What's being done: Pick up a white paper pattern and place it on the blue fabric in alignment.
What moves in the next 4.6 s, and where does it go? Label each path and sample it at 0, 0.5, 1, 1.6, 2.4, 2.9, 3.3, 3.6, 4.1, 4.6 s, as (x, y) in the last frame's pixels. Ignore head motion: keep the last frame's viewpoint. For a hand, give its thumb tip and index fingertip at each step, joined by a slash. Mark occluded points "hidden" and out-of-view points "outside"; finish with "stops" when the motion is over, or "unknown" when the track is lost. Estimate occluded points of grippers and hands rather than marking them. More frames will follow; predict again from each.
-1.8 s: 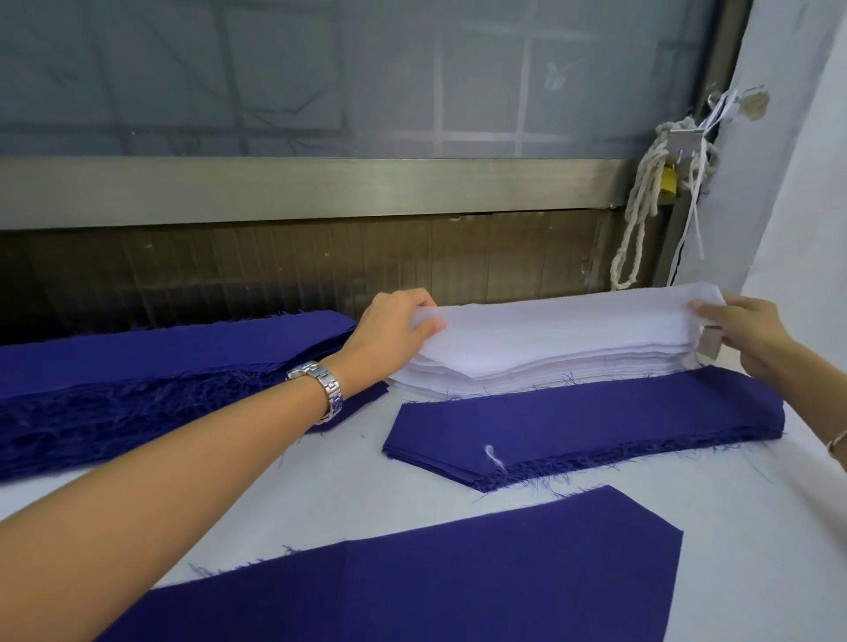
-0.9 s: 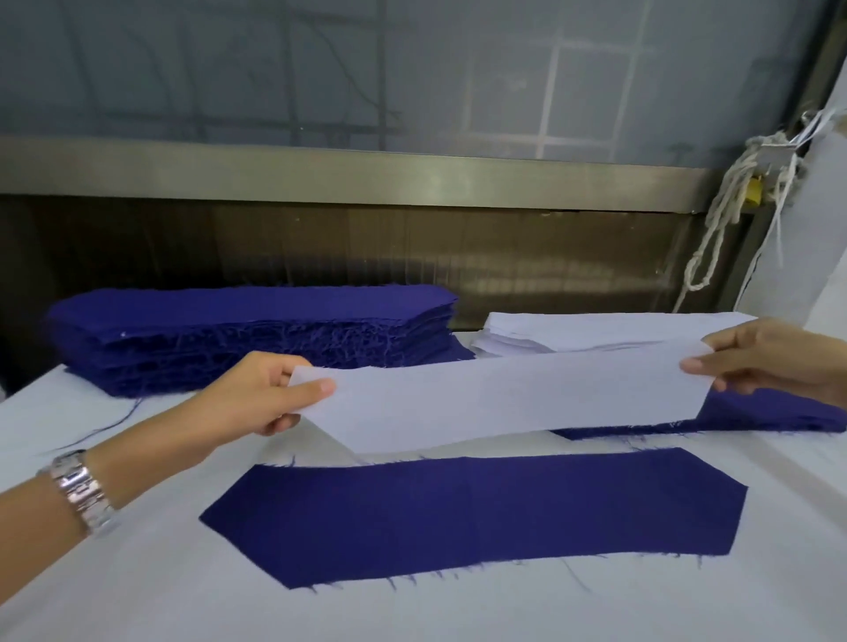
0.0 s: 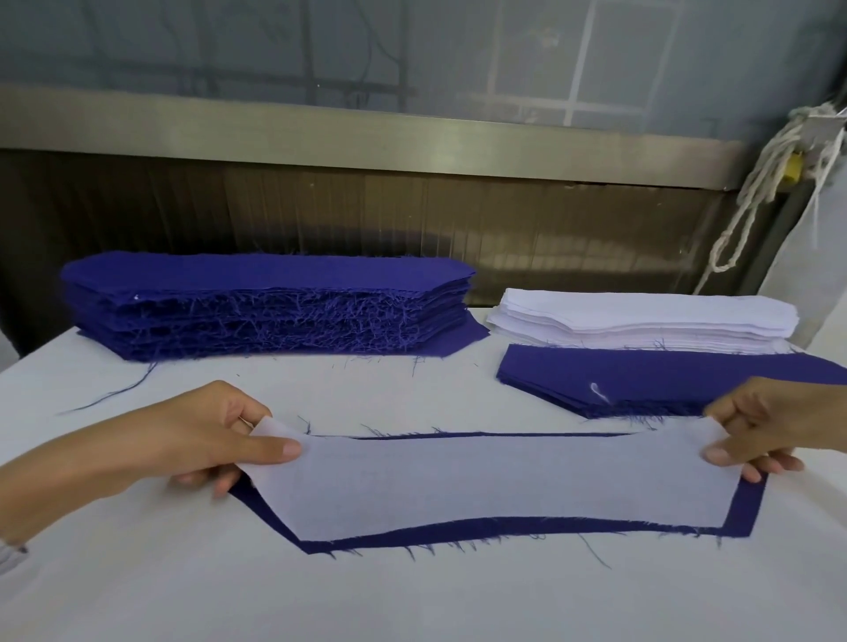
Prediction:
white paper pattern: (496, 478) (494, 477) (495, 478) (493, 478) (516, 499) stops
left hand: (305, 449)/(283, 471) (309, 451)/(297, 464) (317, 460)/(264, 465) (298, 460)/(230, 469) (406, 351)/(395, 354) (546, 284)/(539, 287) (553, 293)/(541, 294) (551, 293)/(541, 297) (551, 293)/(537, 288) (550, 295)/(543, 281)
right hand: (695, 449)/(689, 451) (700, 452)/(699, 454) (701, 453)/(699, 455) (711, 452)/(728, 449) (722, 324)/(725, 342) (766, 302)/(767, 309) (778, 309)/(773, 320) (783, 312)/(773, 321) (796, 306)/(800, 287) (786, 315)/(805, 306)

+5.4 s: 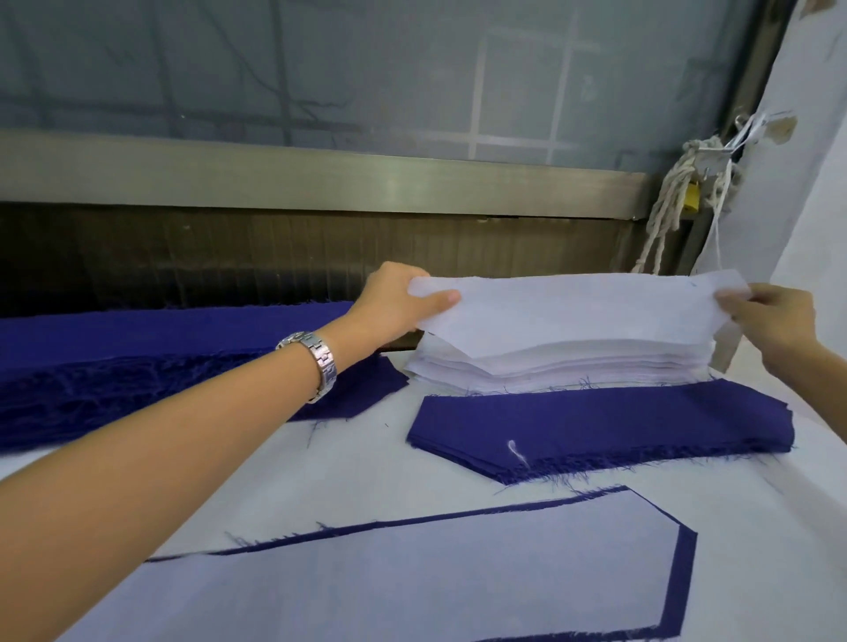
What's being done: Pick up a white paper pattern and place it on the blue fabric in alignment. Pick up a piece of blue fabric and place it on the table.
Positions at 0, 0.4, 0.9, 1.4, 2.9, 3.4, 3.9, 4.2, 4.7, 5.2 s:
white paper pattern: (577, 308) (510, 353) (423, 471) (407, 565) (389, 580) (391, 577) (388, 584) stops
blue fabric piece: (159, 332) (159, 332) (159, 332) (159, 332) (159, 332) (159, 332) (159, 332) (159, 332) (218, 327) (217, 327)
left hand: (456, 293)/(425, 314) (345, 335)/(344, 353) (183, 500)/(175, 539) (111, 595)/(106, 628) (97, 605)/outside (99, 595)/outside (115, 409)/(67, 456) (140, 319)/(132, 327) (178, 317)/(181, 314) (182, 325)/(186, 311)
right hand: (720, 294)/(726, 290) (671, 326)/(678, 334) (648, 409)/(652, 418) (651, 493)/(634, 489) (648, 507)/(664, 501) (664, 500)/(680, 495) (566, 435)/(571, 450) (433, 328)/(436, 343) (348, 299)/(358, 306) (359, 294)/(360, 288)

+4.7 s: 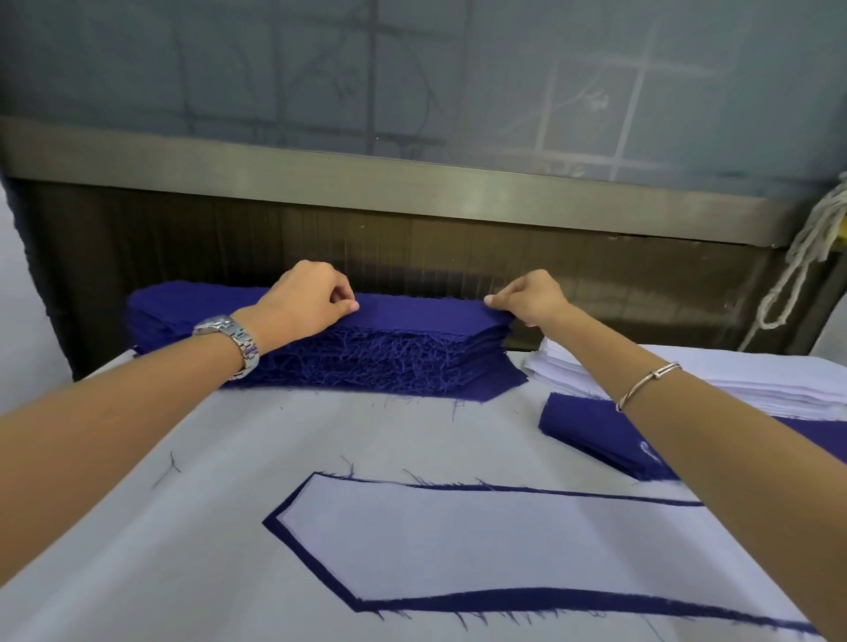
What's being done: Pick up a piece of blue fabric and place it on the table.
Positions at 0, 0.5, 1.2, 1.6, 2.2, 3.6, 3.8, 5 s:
blue fabric piece: (355, 312) (354, 313) (334, 300) (343, 288) (473, 358) (552, 548) (552, 549) (565, 554)
left hand: (353, 299)/(352, 297) (355, 306)/(355, 295) (311, 294)/(302, 268) (213, 258)/(196, 247) (293, 320)/(289, 311) (343, 505)/(288, 522) (342, 510)/(277, 505) (341, 511)/(322, 466)
right hand: (482, 299)/(491, 306) (493, 295)/(493, 290) (511, 280)/(508, 276) (518, 275)/(516, 272) (694, 340)/(683, 341) unknown

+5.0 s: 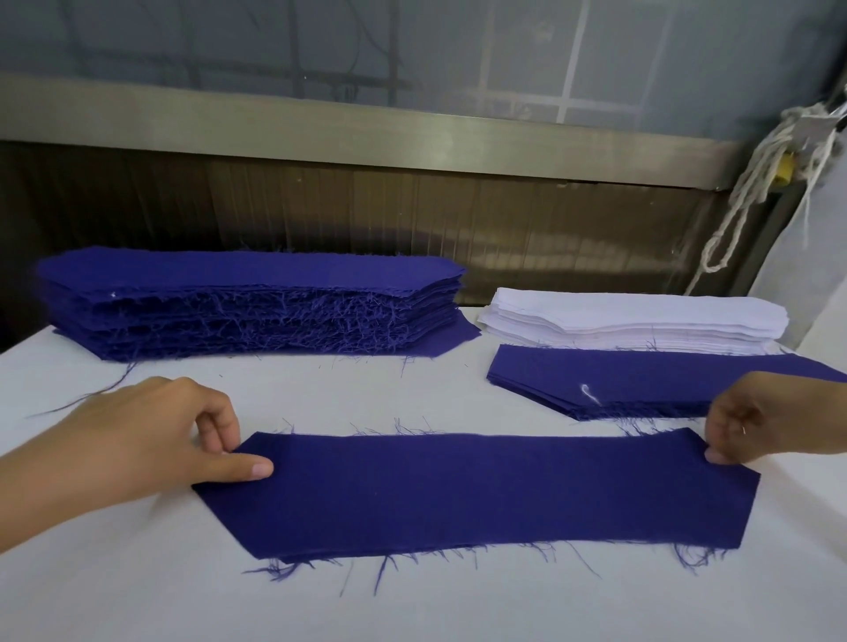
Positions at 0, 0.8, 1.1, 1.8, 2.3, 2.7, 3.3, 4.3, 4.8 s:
blue fabric piece: (482, 490) (489, 490) (492, 486) (629, 363) (698, 352) (689, 372) (679, 375) (662, 373) (662, 373)
left hand: (268, 469)/(259, 429) (267, 443)/(251, 461) (263, 462)/(268, 471) (404, 356)/(398, 379) (524, 347)/(517, 360) (529, 362)/(513, 376) (530, 366)/(490, 381) (470, 304)/(452, 321) (296, 256)/(299, 256)
right hand: (710, 449)/(699, 441) (692, 432)/(702, 447) (703, 434)/(720, 449) (802, 334)/(808, 343) outside (841, 367)/outside (831, 371)/(838, 389) (753, 328)/(755, 319) (542, 278)/(532, 287)

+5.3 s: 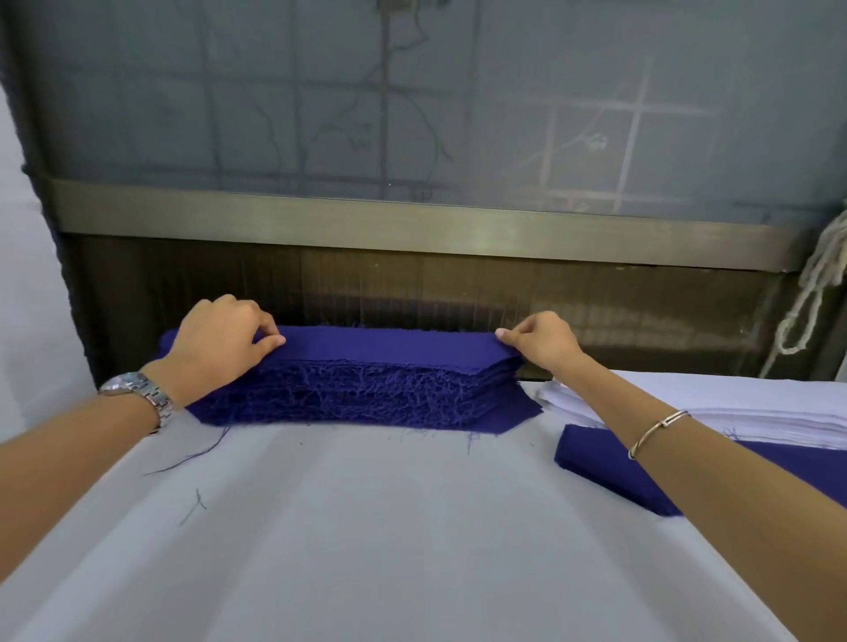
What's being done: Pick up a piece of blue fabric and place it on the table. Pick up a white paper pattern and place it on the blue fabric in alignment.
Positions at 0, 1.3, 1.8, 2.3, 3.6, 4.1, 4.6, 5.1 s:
blue fabric piece: (341, 345) (350, 338) (352, 343) (439, 344) (509, 564) (505, 562) (543, 574) (543, 574)
left hand: (283, 332)/(278, 328) (299, 336)/(309, 316) (255, 323)/(257, 313) (279, 312)/(286, 314) (329, 528)/(259, 503) (317, 525)/(260, 516) (372, 456)/(330, 467) (558, 394)/(565, 397)
right hand: (496, 329)/(502, 348) (511, 326)/(510, 321) (521, 332)/(517, 328) (633, 319)/(638, 316) (762, 565)/(789, 560) (761, 563)/(792, 557) (766, 526)/(805, 529) (807, 386)/(800, 392)

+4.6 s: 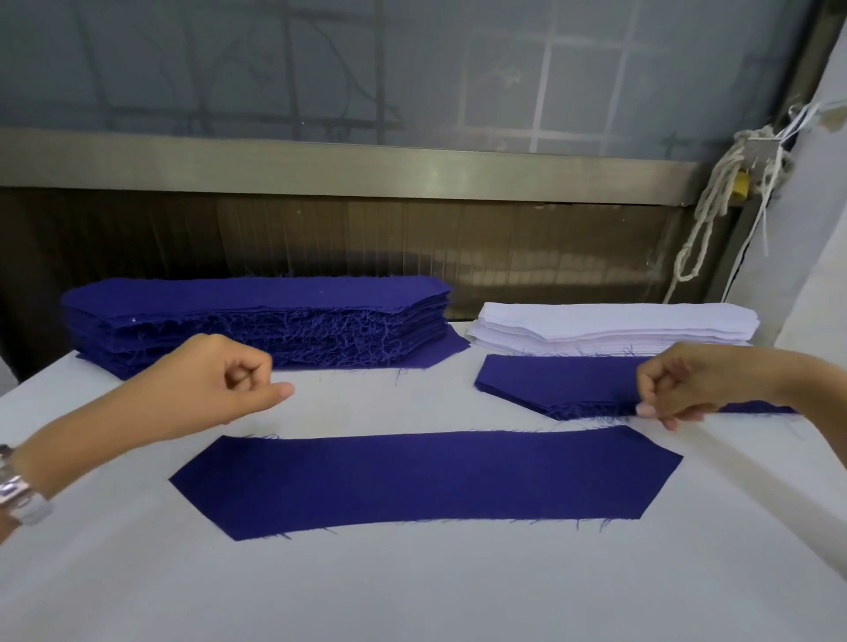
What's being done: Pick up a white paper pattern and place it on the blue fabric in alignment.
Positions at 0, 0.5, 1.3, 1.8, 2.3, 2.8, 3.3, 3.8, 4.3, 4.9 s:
white paper pattern: (618, 319) (618, 319) (611, 320) (611, 322) (621, 314) (624, 312) (588, 293) (489, 348) (431, 462) (432, 472)
left hand: (292, 391)/(251, 404) (474, 325)/(481, 328) (508, 301)/(502, 306) (513, 305)/(506, 289) (514, 307)/(519, 291) (518, 290)/(512, 289) (472, 255)/(462, 275) (331, 317)/(325, 345) (240, 436)/(198, 462) (244, 456)/(182, 458)
right hand: (638, 419)/(667, 418) (690, 306)/(686, 312) (740, 315)/(745, 327) (746, 308)/(740, 305) (749, 315)/(747, 307) (759, 308)/(762, 305) (735, 302)/(730, 309) (657, 335)/(673, 354) (649, 445)/(683, 452) (643, 458)/(660, 459)

